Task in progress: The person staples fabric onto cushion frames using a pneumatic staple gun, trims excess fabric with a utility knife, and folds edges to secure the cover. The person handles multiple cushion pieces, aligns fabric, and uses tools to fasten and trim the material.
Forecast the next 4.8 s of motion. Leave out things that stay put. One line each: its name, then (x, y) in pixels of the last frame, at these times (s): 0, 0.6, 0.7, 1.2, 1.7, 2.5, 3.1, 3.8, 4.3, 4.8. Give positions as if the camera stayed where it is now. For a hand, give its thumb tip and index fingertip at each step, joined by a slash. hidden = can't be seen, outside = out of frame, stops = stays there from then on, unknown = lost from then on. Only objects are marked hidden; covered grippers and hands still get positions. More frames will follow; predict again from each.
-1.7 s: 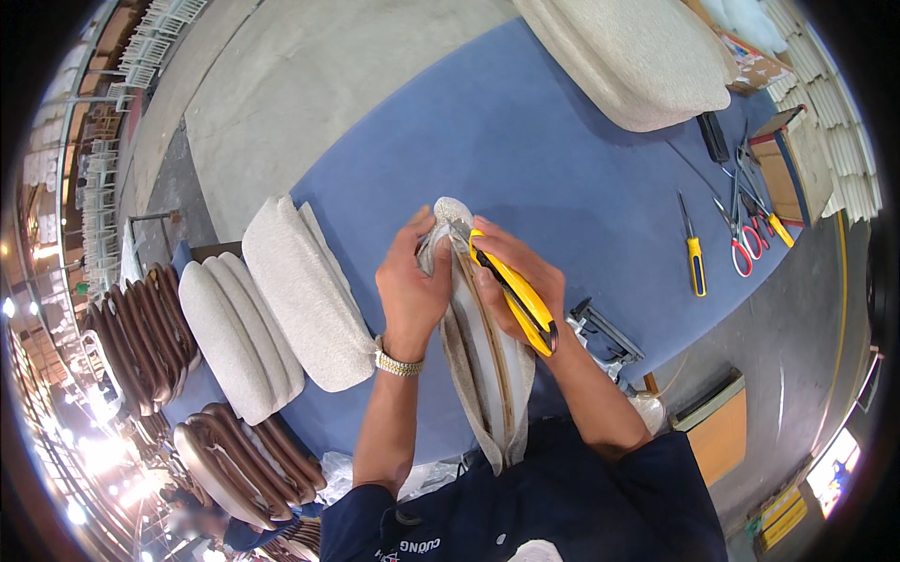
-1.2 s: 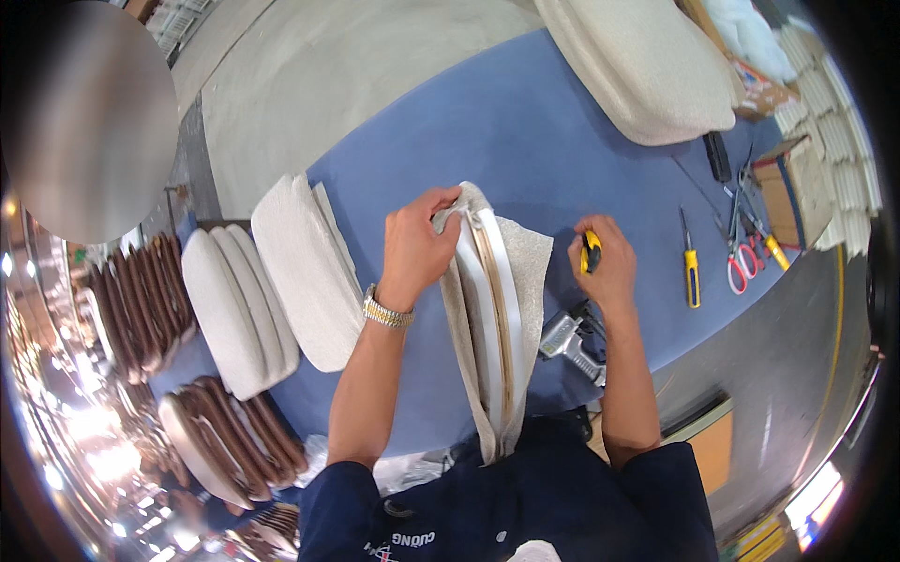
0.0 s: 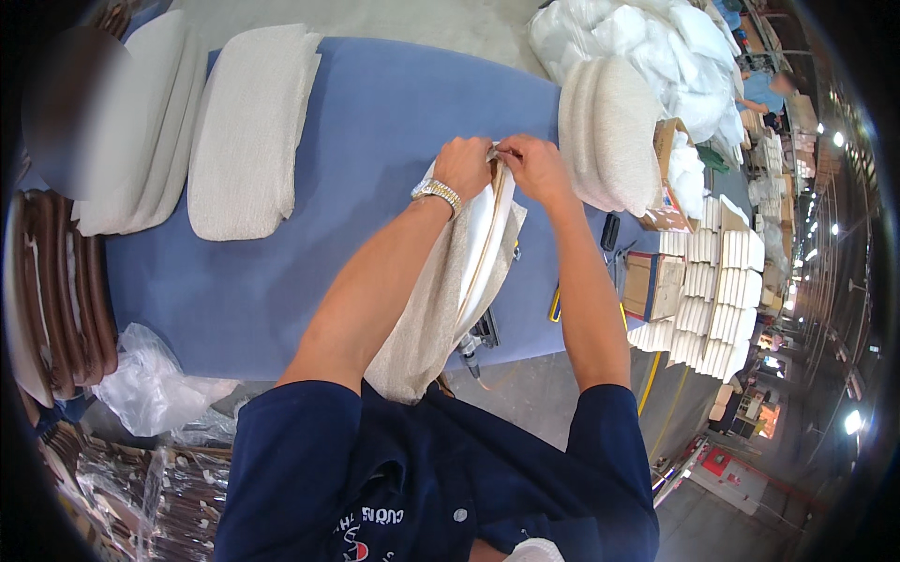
beige fabric-covered cushion: (453, 274) (440, 260) (436, 261) (416, 299) (431, 323) (374, 352) (362, 326) (388, 338) (398, 326) (399, 327)
left hand: (488, 162)/(490, 151) (482, 160)/(478, 145) (481, 164)/(476, 147) (453, 242)/(467, 228) (485, 330)/(499, 317) (393, 386)/(374, 310) (369, 282)/(371, 244) (420, 284)/(428, 256) (422, 289)/(435, 258) (425, 294)/(437, 256)
right hand: (502, 155)/(500, 148) (506, 155)/(506, 159) (508, 154)/(504, 156) (484, 198)/(482, 168) (504, 265)/(530, 275) (424, 303)/(436, 311) (406, 294)/(416, 298) (427, 309)/(426, 323) (427, 299)/(423, 314) (425, 297)/(424, 312)

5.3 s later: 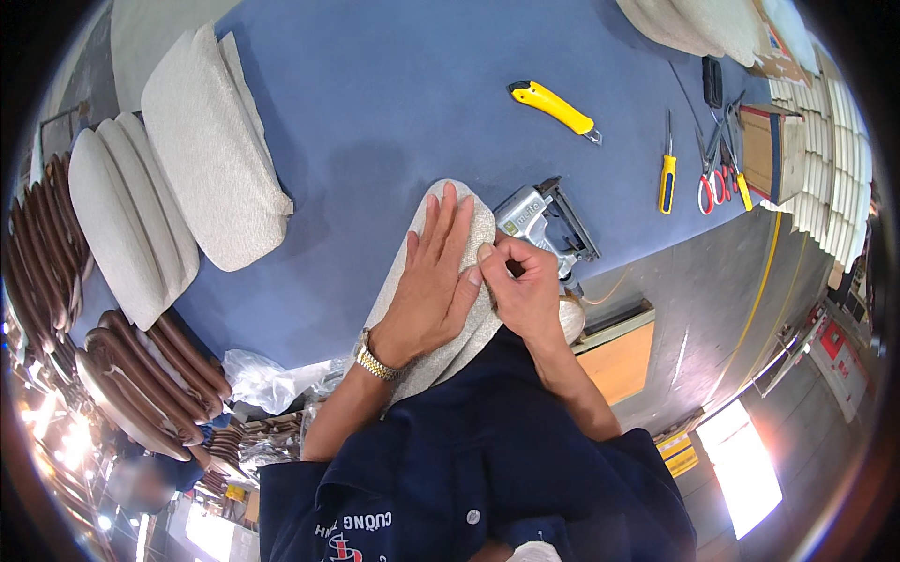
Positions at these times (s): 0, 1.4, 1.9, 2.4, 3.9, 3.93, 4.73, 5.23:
beige fabric-covered cushion: (442, 298) (442, 307) (448, 305) (450, 302) (353, 331) (350, 330) (334, 321) (323, 361)
left hand: (476, 270)/(467, 201) (478, 257)/(472, 188) (481, 258)/(479, 189) (481, 263)/(486, 192) (330, 284)/(325, 237) (321, 276)/(324, 237) (301, 304)/(298, 251) (376, 396)/(363, 352)
right hand: (479, 249)/(485, 270) (483, 242)/(486, 264) (482, 251)/(494, 270) (489, 252)/(499, 272) (379, 287)/(386, 223) (378, 287)/(387, 223) (344, 347)/(312, 317) (375, 353)/(319, 363)

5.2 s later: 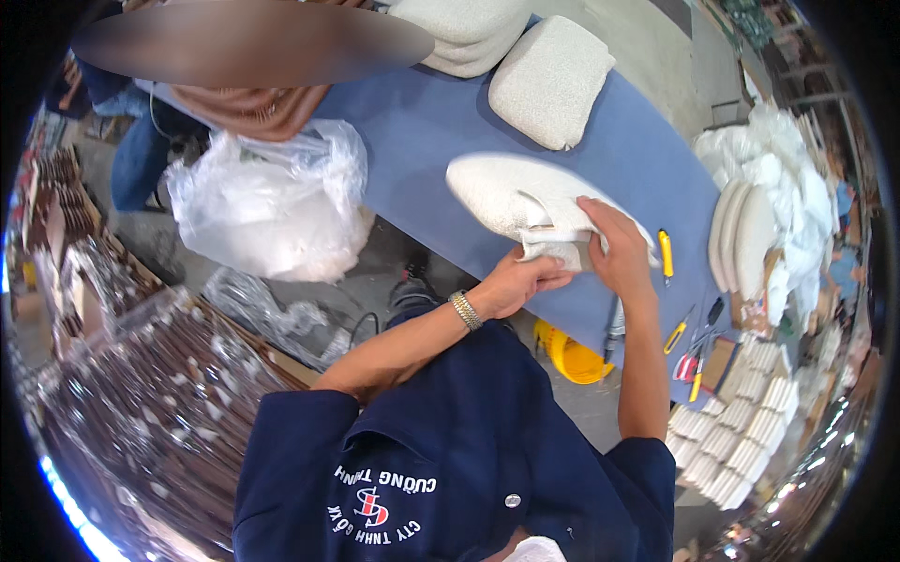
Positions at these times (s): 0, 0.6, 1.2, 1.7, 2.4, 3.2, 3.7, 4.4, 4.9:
beige fabric-covered cushion: (541, 208) (540, 232) (572, 212) (572, 217) (564, 210) (558, 200) (562, 198) (554, 226) (547, 212)
left hand: (559, 261)/(564, 235) (447, 293)/(450, 248) (528, 281)/(508, 240) (526, 288)/(504, 247) (520, 280)/(502, 248) (510, 278)/(494, 249) (501, 279)/(495, 250) (506, 297)/(484, 251) (513, 293)/(504, 263)
right hand: (598, 236)/(583, 200) (585, 205)/(582, 204) (547, 256)/(547, 248) (539, 270)/(544, 266) (527, 266)/(530, 262) (517, 261)/(523, 261) (513, 260)/(519, 260) (537, 292)/(541, 288) (522, 270)/(527, 269)

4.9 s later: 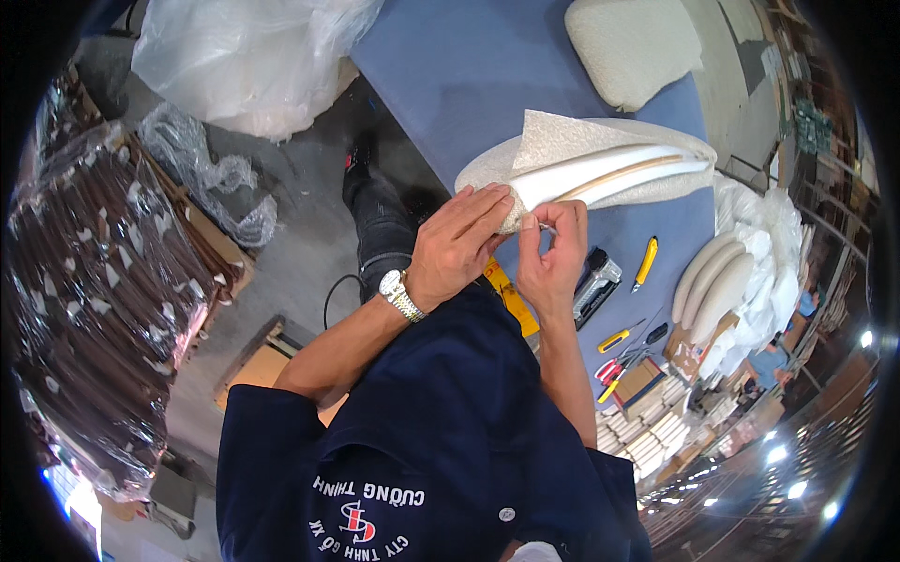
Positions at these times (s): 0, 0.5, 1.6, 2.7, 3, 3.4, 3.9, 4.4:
beige fabric-covered cushion: (591, 169) (604, 158) (609, 160) (609, 166) (603, 163) (602, 157) (597, 174) (608, 186)
silver pneumatic staple gun: (596, 285) (596, 285) (589, 286) (564, 262) (562, 258) (550, 242) (547, 259) (607, 302)
left hand: (499, 237)/(511, 199) (486, 222)/(520, 180) (491, 206)/(511, 175) (490, 221)/(515, 185) (485, 222)/(509, 185) (479, 219)/(495, 159) (478, 236)/(507, 182) (498, 224)/(517, 174)
right hand: (527, 218)/(534, 219) (524, 194)/(533, 194) (585, 281)/(607, 278) (531, 279)/(546, 249) (528, 279)/(540, 245) (520, 275)/(531, 240) (521, 291)/(532, 258) (585, 301)/(601, 292)

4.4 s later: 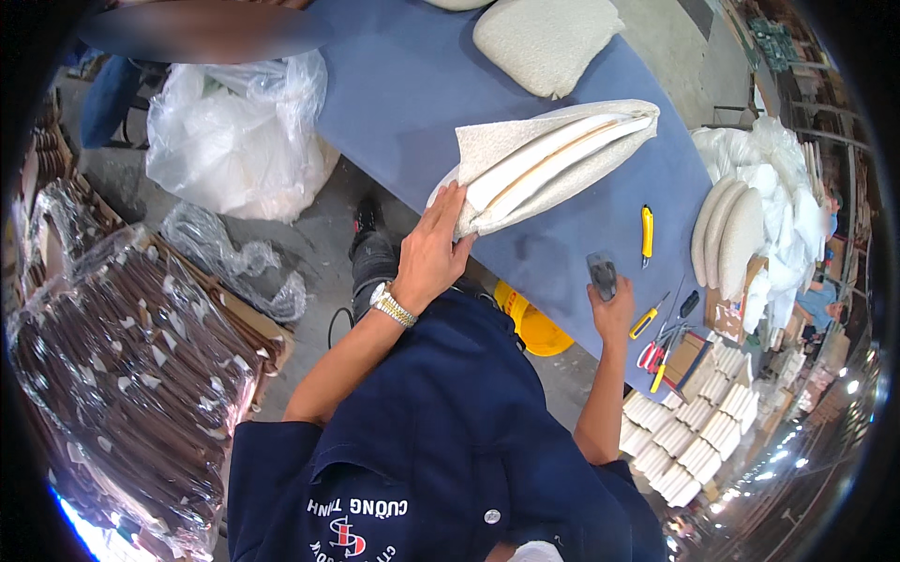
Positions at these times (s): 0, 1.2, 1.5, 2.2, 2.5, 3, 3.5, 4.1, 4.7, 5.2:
beige fabric-covered cushion: (548, 164) (467, 223) (476, 200) (484, 189) (499, 161) (514, 151) (510, 157) (494, 179) (490, 202) (439, 194)
yellow utility knife: (647, 235) (673, 208) (673, 151) (443, 124) (467, 98) (468, 87) (468, 109) (591, 195) (611, 206) (611, 206)
left hand: (465, 235)/(462, 185) (376, 232)/(348, 219) (396, 179)/(370, 169) (404, 137)/(395, 136) (423, 104)/(414, 101) (432, 88)/(425, 84) (428, 93)/(422, 87) (431, 96)/(429, 96) (399, 64)/(401, 64) (369, 72)/(377, 76)
right hand: (589, 286)/(603, 272) (661, 204)/(661, 202) (660, 150)/(660, 125) (458, 136)/(428, 103) (470, 107)/(448, 75) (483, 89)/(463, 66) (492, 103)/(472, 80) (594, 165)/(602, 146) (474, 98)/(467, 90) (550, 385)/(558, 390)

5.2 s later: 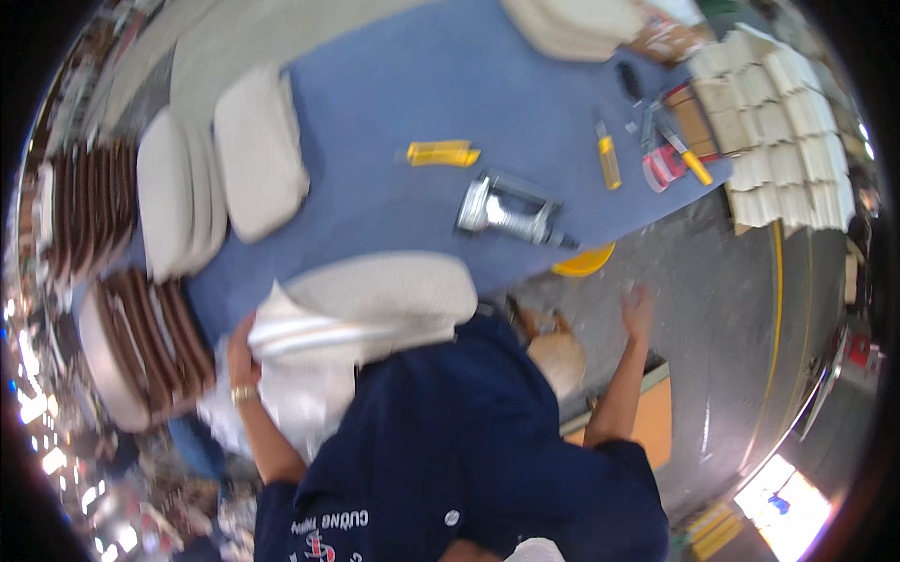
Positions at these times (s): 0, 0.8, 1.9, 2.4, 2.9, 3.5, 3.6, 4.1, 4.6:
beige fabric-covered cushion: (366, 306) (394, 298) (408, 307) (394, 299) (395, 303) (369, 274) (380, 275) (383, 267) (407, 294)
left hand: (245, 329)/(253, 317) (321, 354)/(302, 339) (327, 376)/(318, 342) (318, 359)/(314, 311) (310, 347)/(312, 301) (311, 287)/(315, 260) (315, 290)/(319, 264) (323, 261)/(324, 240) (353, 345)/(347, 290)
right hand: (619, 290)/(632, 282) (504, 237)/(508, 230) (451, 311)/(444, 312) (440, 316)/(436, 307) (488, 302)/(478, 301) (460, 286)/(446, 289) (464, 289)/(450, 289) (460, 279)/(449, 274) (480, 292)/(465, 286)

